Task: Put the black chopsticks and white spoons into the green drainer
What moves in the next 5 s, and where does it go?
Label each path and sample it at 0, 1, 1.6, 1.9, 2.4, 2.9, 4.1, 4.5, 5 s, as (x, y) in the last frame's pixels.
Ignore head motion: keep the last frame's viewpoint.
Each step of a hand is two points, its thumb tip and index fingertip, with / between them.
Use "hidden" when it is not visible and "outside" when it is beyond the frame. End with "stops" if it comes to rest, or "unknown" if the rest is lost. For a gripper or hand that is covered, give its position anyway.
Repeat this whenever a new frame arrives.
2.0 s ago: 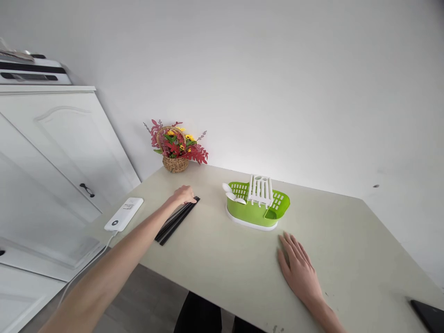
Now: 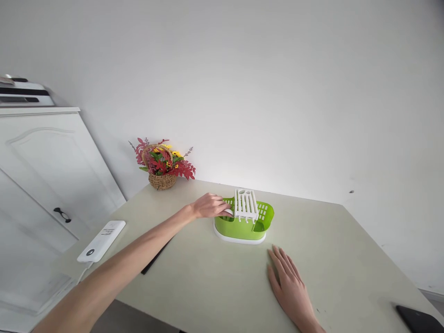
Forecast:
green drainer: (243, 220) (243, 220) (243, 220) (243, 220) (243, 220) (243, 220) (205, 199) (200, 200) (200, 200)
bunch of white spoons: (228, 211) (203, 177) (185, 249) (184, 254) (188, 251) (188, 246) stops
left hand: (232, 216)/(226, 209) (193, 163)/(192, 174) (191, 231)/(182, 230) (193, 235)/(185, 235) (200, 231)/(192, 235) (207, 213)/(204, 215) (200, 193)/(205, 183) (237, 280)/(238, 291) (224, 290)/(225, 308)
right hand: (270, 270)/(270, 251) (271, 271)/(271, 252) (272, 273)/(272, 253) (272, 273)/(272, 253) (272, 273)/(272, 253) (273, 272)/(272, 253) (272, 273)/(272, 253) (272, 281)/(272, 259) (269, 295)/(271, 270)

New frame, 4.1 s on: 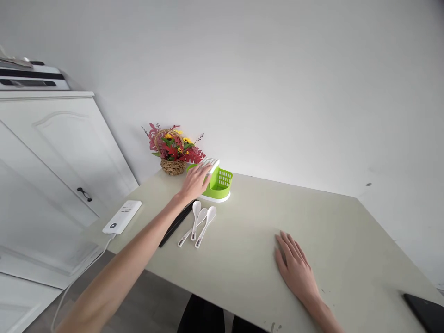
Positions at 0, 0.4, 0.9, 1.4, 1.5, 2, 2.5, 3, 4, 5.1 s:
pair of black chopsticks: (177, 224) (177, 224) (177, 224) (177, 224) (177, 224) (177, 224) (177, 224) (177, 224) (169, 231) (173, 219)
pair of black chopsticks: (177, 224) (177, 224) (177, 224) (177, 224) (177, 224) (177, 224) (177, 224) (177, 224) (171, 228) (174, 214)
left hand: (211, 176)/(215, 167) (245, 255)/(246, 264) (233, 262)/(233, 277) (233, 261)/(233, 275) (233, 261)/(233, 275) (233, 259)/(233, 275) (233, 260)/(233, 274) (233, 260)/(233, 274) (164, 240)/(161, 233) (165, 228)/(167, 220)
right hand: (277, 252)/(278, 236) (277, 259)/(277, 241) (274, 270)/(276, 250) stops

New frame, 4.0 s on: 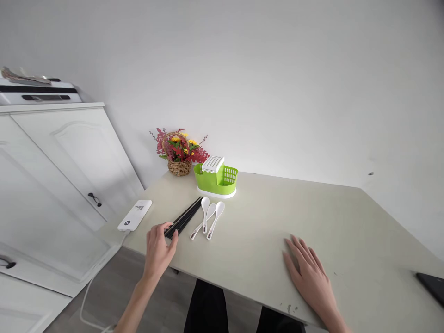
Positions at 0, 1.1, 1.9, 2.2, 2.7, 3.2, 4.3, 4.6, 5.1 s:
bunch of white spoons: (208, 217) (208, 217) (208, 217) (208, 217) (208, 217) (208, 217) (251, 214) (283, 232) (286, 235)
pair of black chopsticks: (182, 219) (185, 211) (230, 219) (251, 223) (253, 222) (253, 231) stops
pair of black chopsticks: (182, 219) (185, 211) (229, 218) (248, 221) (250, 220) (243, 236) stops
pair of black chopsticks: (182, 219) (183, 209) (227, 217) (247, 220) (248, 219) (241, 233) stops
left hand: (177, 230)/(173, 225) (176, 223)/(177, 216) unknown

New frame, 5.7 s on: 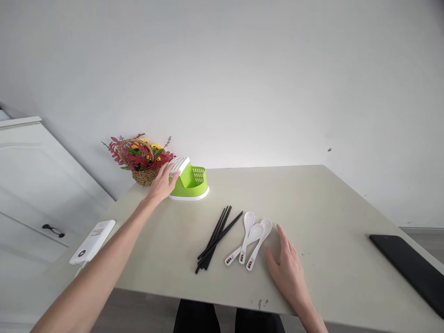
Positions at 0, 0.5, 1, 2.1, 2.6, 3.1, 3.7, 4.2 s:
green drainer: (187, 181) (242, 180) (246, 188) stops
pair of black chopsticks: (219, 237) (219, 237) (219, 237) (204, 234) (206, 233) (183, 241) (199, 170) (229, 160)
left hand: (178, 172)/(175, 163) (248, 175)/(243, 163) (217, 203)/(215, 194) (196, 253)/(200, 268) (196, 259)/(203, 269) (192, 251)/(199, 253) (197, 213)/(203, 213) (197, 202)/(202, 209)
right hand: (269, 245)/(277, 226) (272, 244)/(279, 226) (275, 246)/(280, 229) (277, 250)/(280, 235) (200, 223)/(202, 228) (170, 236)/(177, 242) (208, 151)/(212, 160) (230, 141)/(235, 151)

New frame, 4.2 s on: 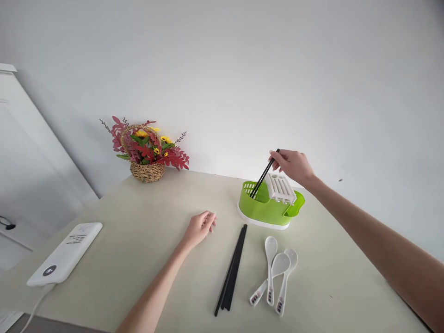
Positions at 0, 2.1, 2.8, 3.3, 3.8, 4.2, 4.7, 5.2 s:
pair of black chopsticks: (264, 174) (260, 183) stops
pair of black chopsticks: (234, 268) (240, 272) (241, 279) (246, 244) (266, 168) (259, 183) (263, 185) (262, 185)
left hand: (216, 215)/(217, 222) (219, 224)/(221, 231) (219, 226)/(221, 233) stops
right hand: (272, 153)/(271, 164) (239, 246)/(244, 241) (238, 245)/(241, 238) (241, 210)/(245, 213) (272, 149)/(273, 157) (259, 169)/(260, 174) (260, 164)/(264, 162) (258, 169)/(262, 168)

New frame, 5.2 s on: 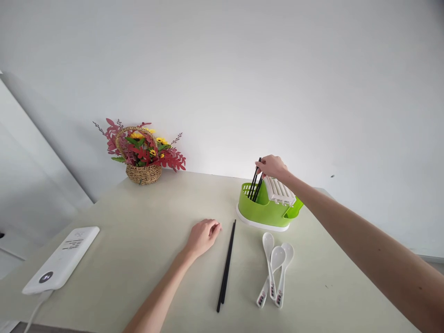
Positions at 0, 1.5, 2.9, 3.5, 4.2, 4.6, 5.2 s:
pair of black chopsticks: (227, 265) (231, 271) (219, 208) (225, 209) (223, 213) (224, 215) (277, 156)
left hand: (219, 226)/(221, 234) (220, 226)/(220, 232) (221, 218)/(224, 228) (224, 224)/(231, 220) (226, 225)/(232, 223) (226, 226)/(232, 230) (226, 228)/(230, 236)
right hand: (254, 168)/(258, 167) (237, 245)/(235, 245) (236, 187)/(231, 169) (221, 193)/(223, 204) (219, 197)/(221, 208) (226, 191)/(228, 203) (297, 123)/(292, 140)

